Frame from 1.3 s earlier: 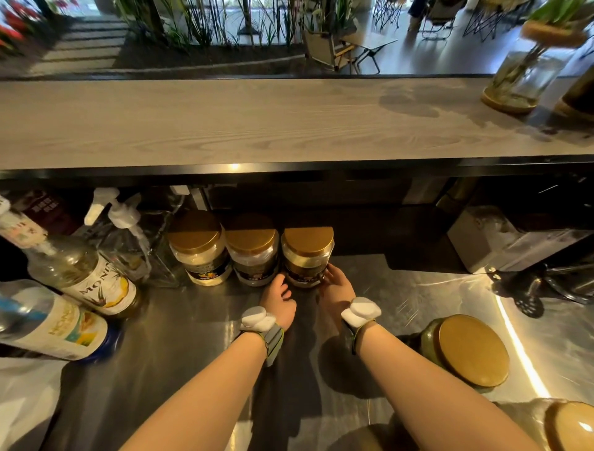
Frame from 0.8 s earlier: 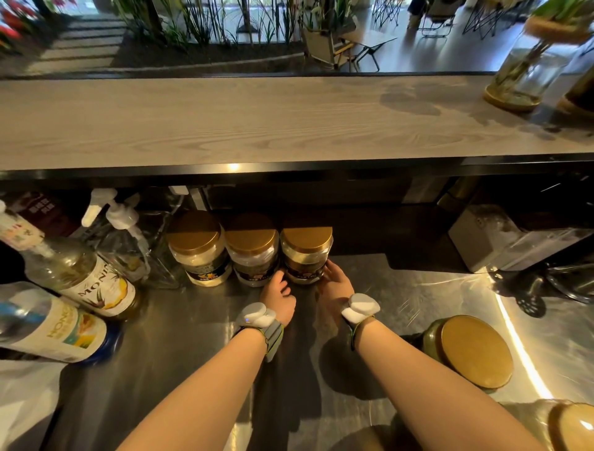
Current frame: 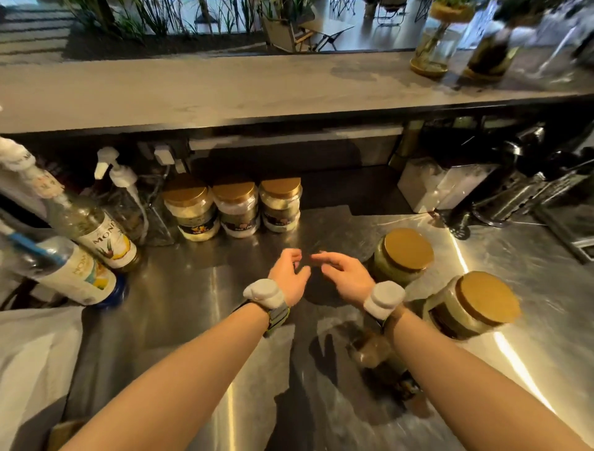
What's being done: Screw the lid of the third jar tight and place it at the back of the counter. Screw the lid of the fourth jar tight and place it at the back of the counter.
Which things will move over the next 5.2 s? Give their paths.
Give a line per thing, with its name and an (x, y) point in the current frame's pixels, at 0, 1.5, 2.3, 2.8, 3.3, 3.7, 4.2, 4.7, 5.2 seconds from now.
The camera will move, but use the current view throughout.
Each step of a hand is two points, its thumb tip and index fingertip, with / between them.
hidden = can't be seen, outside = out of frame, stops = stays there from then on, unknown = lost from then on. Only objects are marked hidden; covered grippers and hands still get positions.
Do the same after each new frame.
gold-lidded jar of pinkish powder: (385, 364) (393, 364) (413, 406) (403, 400) (402, 397) (396, 397) (408, 408) (411, 402) (409, 391)
left hand: (308, 265)/(299, 250) (421, 375)/(363, 363) outside/(376, 379) outside/(372, 377) (412, 450)/(372, 376) (407, 449)/(365, 376) outside/(368, 378) (423, 450)/(379, 377) (428, 438)/(387, 370)
right hand: (323, 265)/(312, 255) (423, 358)/(409, 348) (458, 417)/(404, 349) (462, 424)/(405, 340) (459, 422)/(404, 343) (452, 412)/(401, 337) (451, 419)/(399, 349) (432, 393)/(397, 338) (410, 364)/(391, 333)

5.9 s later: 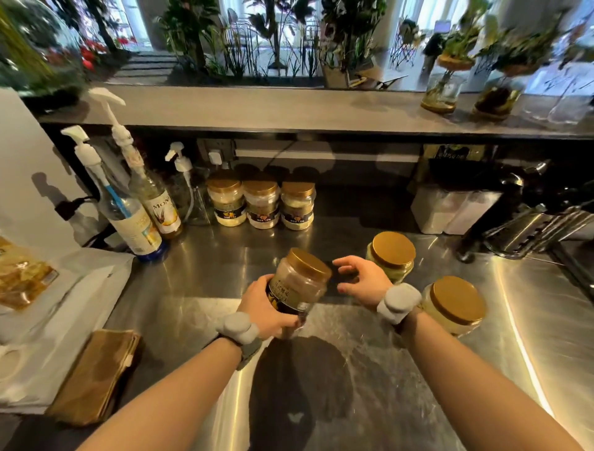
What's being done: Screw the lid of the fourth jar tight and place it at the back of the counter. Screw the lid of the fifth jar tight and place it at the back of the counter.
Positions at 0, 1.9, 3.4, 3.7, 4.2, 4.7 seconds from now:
gold-lidded jar of pinkish powder: (296, 286) (331, 223) (333, 208) stops
left hand: (304, 321)/(282, 277) (305, 251)/(298, 234) (318, 239)/(319, 221) (322, 242)/(326, 223) (341, 247)/(341, 227) (370, 290)/(353, 264)
right hand: (337, 287)/(333, 264) (339, 251)/(346, 240) (334, 239)/(345, 223) (337, 241)/(341, 220) (363, 216)/(354, 207) (379, 266)/(381, 234)

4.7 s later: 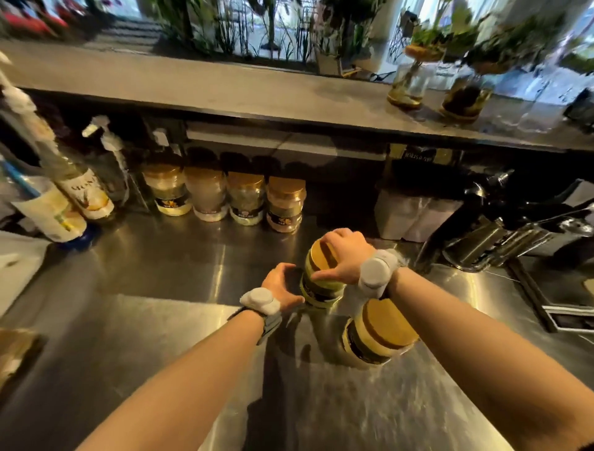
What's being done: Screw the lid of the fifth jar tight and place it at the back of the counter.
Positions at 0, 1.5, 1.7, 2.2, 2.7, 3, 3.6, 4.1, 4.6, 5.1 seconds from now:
gold-lidded jar of green powder: (324, 273) (338, 261) (323, 262) (288, 290) (276, 307) (278, 307) (279, 305) (278, 306) (279, 305) (286, 291)
left hand: (305, 299)/(293, 268) (341, 288)/(314, 251) (329, 292)/(303, 253) (298, 334)/(271, 284) (293, 355)/(258, 297) (295, 355)/(258, 293) (295, 353)/(260, 292) (294, 354)/(260, 292) (295, 351)/(261, 291) (301, 335)/(267, 278)
right hand: (310, 276)/(322, 239) (346, 245)/(348, 225) (332, 251)/(333, 228) (295, 279)/(301, 250) (306, 311)/(293, 261) (310, 313)/(283, 262) (298, 291)/(293, 254) (302, 302)/(292, 256) (300, 307)/(286, 253) (297, 284)/(288, 242)

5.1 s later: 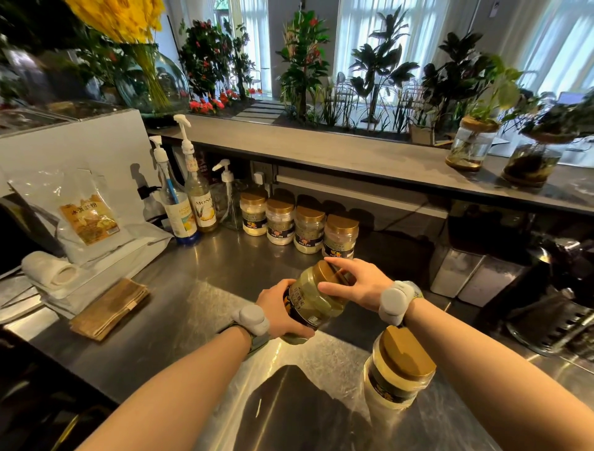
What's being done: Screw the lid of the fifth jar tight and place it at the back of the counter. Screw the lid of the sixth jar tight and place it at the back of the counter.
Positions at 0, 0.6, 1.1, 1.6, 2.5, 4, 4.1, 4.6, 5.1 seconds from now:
gold-lidded jar of green powder: (315, 298) (339, 273) (360, 257) (373, 252) (376, 254) (374, 249) stops
left hand: (317, 332)/(303, 284) (342, 299)/(322, 265) (372, 276)/(342, 259) (354, 275)/(346, 259) (359, 279)/(349, 263) (357, 284)/(353, 263) (358, 287)/(355, 266) (357, 330)/(357, 308) (374, 394)/(369, 357)
right hand: (319, 284)/(323, 256) (375, 238)/(365, 250) (382, 284)/(374, 281) (376, 273)/(385, 260) (385, 273)/(390, 262) (385, 281)/(385, 267) (387, 284)/(386, 273) (424, 336)/(417, 326) (423, 405)/(413, 376)

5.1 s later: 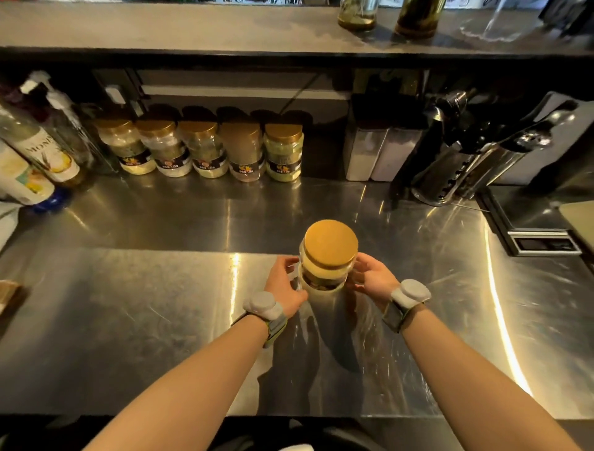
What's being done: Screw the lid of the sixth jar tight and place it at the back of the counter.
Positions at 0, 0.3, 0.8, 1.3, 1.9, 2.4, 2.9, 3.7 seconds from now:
gold-lidded jar of cream powder: (328, 256) (322, 260) (281, 256) (264, 271) (258, 279) (260, 280) (265, 280) (274, 273)
left hand: (310, 291)/(299, 260) (321, 306)/(302, 260) (302, 291)/(260, 250) (272, 304)/(244, 258) (260, 308)/(240, 258) (265, 309)/(243, 260) (267, 311)/(247, 260) (280, 308)/(260, 261)
right hand: (353, 282)/(341, 261) (348, 285)/(339, 257) (303, 299)/(296, 265) (313, 270)/(304, 239) (287, 291)/(270, 230) (286, 278)/(278, 237) (296, 292)/(285, 237) (290, 271)/(281, 225)

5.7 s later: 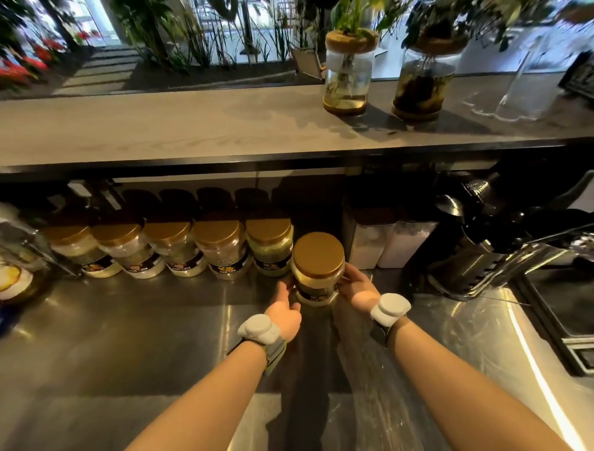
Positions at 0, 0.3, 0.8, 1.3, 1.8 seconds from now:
gold-lidded jar of cream powder: (317, 268) (318, 265) (320, 259) (319, 245) (317, 242)
left hand: (295, 303)/(285, 286) (296, 303)/(279, 279) (305, 309)/(299, 291) (307, 290)/(299, 270) (306, 287)/(297, 268)

